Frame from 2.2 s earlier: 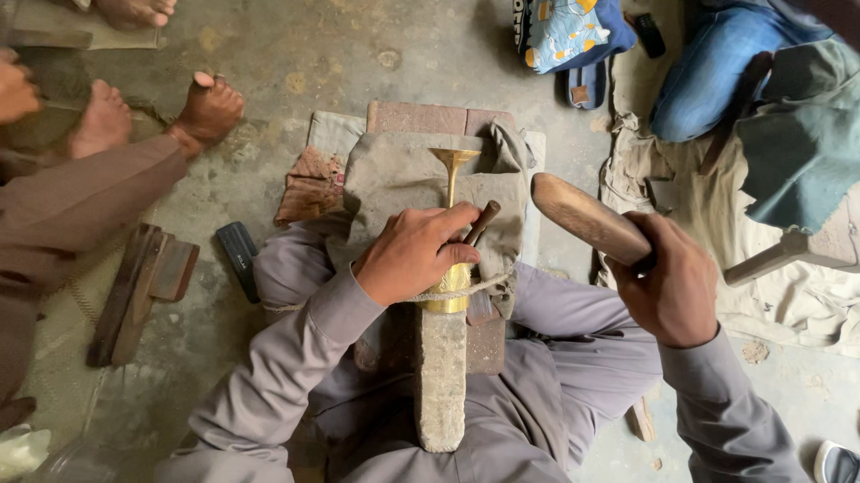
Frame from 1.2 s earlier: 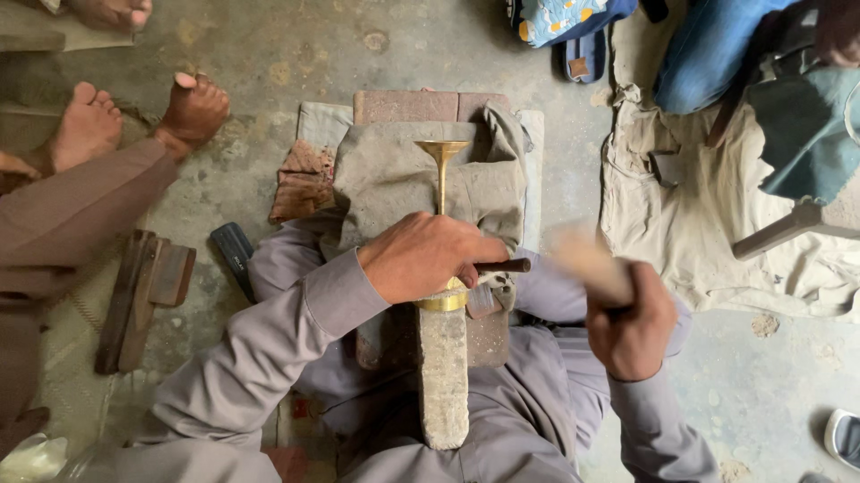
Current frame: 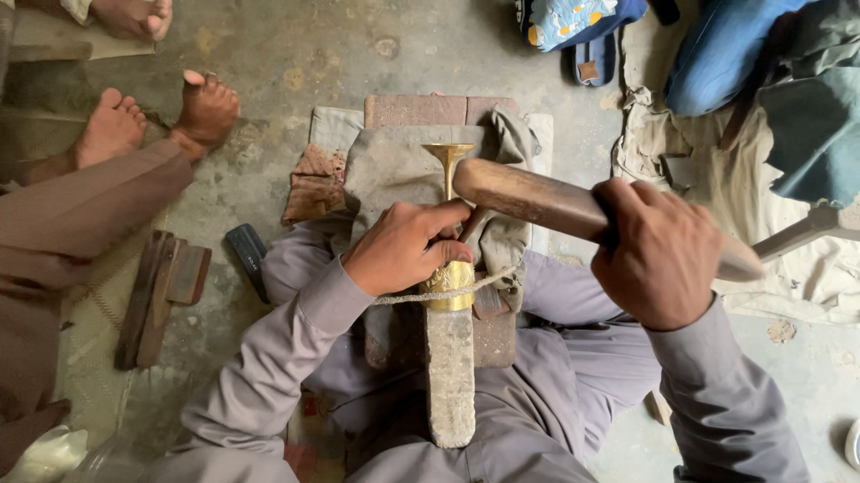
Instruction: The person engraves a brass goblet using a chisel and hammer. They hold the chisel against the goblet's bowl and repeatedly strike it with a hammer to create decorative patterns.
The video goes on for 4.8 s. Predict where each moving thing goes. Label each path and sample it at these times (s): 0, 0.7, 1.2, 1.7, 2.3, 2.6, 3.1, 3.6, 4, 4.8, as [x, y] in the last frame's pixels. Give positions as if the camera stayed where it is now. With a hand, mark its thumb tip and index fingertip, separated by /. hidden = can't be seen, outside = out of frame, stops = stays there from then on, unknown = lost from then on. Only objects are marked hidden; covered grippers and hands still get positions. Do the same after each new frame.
wooden mallet stick: [607, 219] [573, 282] [653, 205] [618, 172] [645, 206] [636, 202] [583, 209] [593, 214] [591, 193] [595, 201]
small metal chisel: [472, 229] [411, 209] [470, 211] [470, 205] [482, 216] [483, 224] stops
left hand: [476, 251]/[463, 218] [430, 225]/[419, 201] [484, 221]/[462, 199] [484, 215]/[467, 190] [493, 233]/[495, 199] [494, 239]/[490, 222] [495, 241]/[492, 228] [498, 241]/[494, 229] [497, 242]/[497, 228] [496, 240]/[501, 223]
right hand: [617, 219]/[604, 193] [585, 271]/[576, 254] [620, 230]/[658, 193] [622, 190]/[601, 146] [630, 231]/[656, 195] [609, 245]/[622, 212] [601, 230]/[598, 196] [608, 234]/[599, 204] [593, 238]/[584, 210] [598, 235]/[593, 202]

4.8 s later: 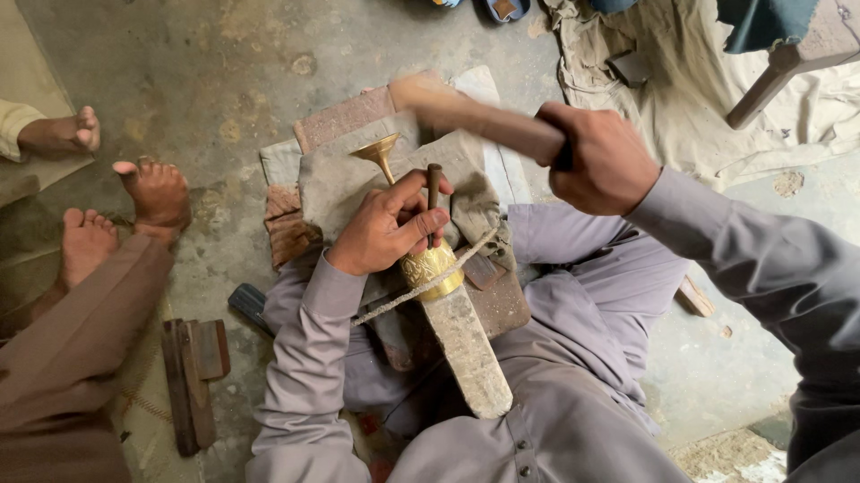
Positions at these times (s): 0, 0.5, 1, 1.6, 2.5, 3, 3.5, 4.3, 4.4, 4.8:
wooden mallet stick: [535, 138] [544, 128] [565, 154] [579, 143] [546, 106] [543, 100] [545, 101] [539, 98] [567, 121] [539, 97]
small metal chisel: [433, 201] [431, 202] [429, 200] [409, 222] stops
left hand: [445, 214]/[447, 195] [444, 212]/[448, 192] [435, 209]/[442, 189] [425, 224]/[412, 213] [426, 223]/[414, 211] [426, 225]/[415, 211] stops
right hand: [550, 170]/[533, 139] [557, 166]/[540, 140] [585, 161]/[578, 144] [586, 145]/[551, 98] [572, 136]/[527, 86] [561, 129]/[517, 89] [556, 129]/[510, 95] [560, 126]/[520, 82] [559, 127]/[517, 86] [560, 127]/[531, 74]

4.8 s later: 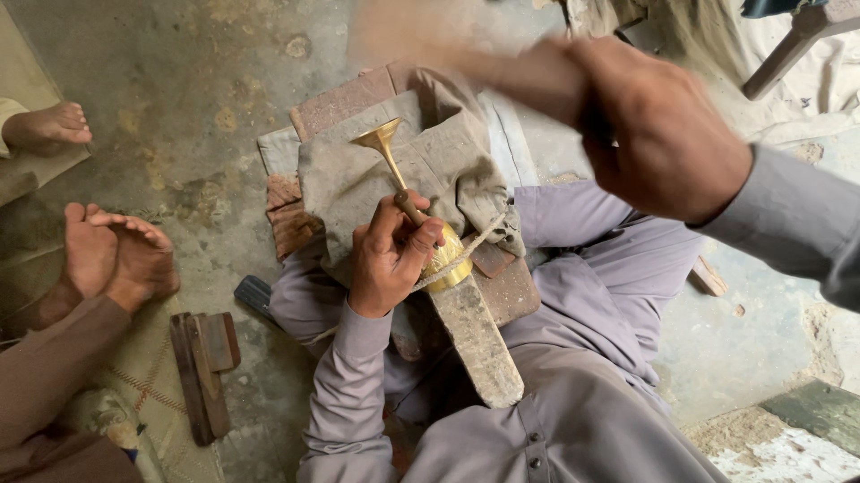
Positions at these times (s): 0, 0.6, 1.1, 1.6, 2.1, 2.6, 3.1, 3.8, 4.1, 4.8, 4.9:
wooden mallet stick: [558, 83] [565, 104] [575, 91] [571, 90] [560, 102] [541, 117] [604, 124] [592, 156] [579, 138] [525, 70] [552, 93]
small metal chisel: [417, 217] [418, 218] [420, 217] [418, 221] [418, 221] [416, 220] [419, 223] [388, 228] [402, 214] stops
left hand: [437, 221]/[425, 207] [437, 223]/[425, 207] [439, 224]/[427, 214] [438, 224]/[427, 208] [437, 226]/[426, 209] [437, 227]/[428, 211] [433, 227]/[425, 216] [405, 221]/[397, 209] [419, 218]/[412, 201] stops
right hand: [581, 117]/[550, 58] [587, 119]/[543, 78] [577, 127]/[552, 85] [573, 131]/[539, 91] [569, 129]/[519, 80] [567, 128]/[522, 93] [566, 123]/[536, 100] [604, 144]/[564, 114] [607, 142]/[570, 97] [534, 106]/[501, 63] [539, 95]/[502, 68]

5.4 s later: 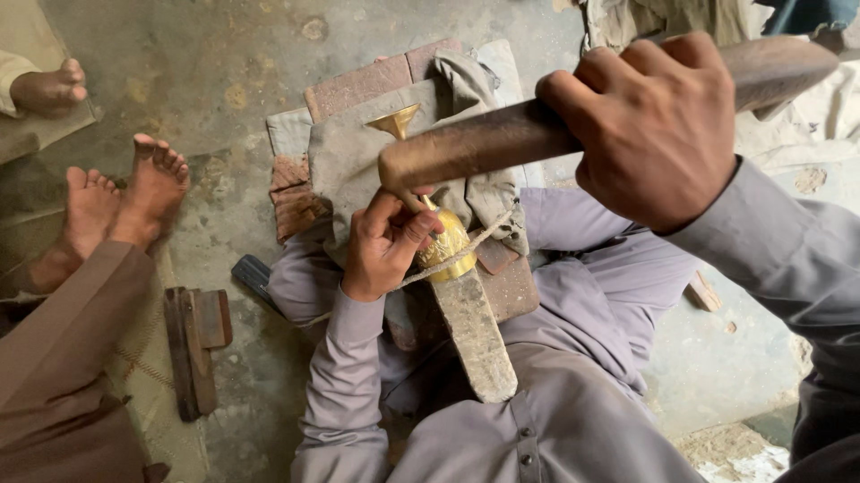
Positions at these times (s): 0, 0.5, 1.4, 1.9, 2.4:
wooden mallet stick: [607, 115] [575, 105] [534, 71] [528, 72] [519, 70]
small metal chisel: [418, 209] [416, 190] stops
left hand: [425, 211]/[422, 196] [438, 199]/[419, 176] [433, 194]/[420, 173] stops
right hand: [581, 115]/[556, 94] [607, 111]/[583, 76] [542, 69]/[507, 49] [538, 66]/[502, 42] [530, 68]/[497, 46]

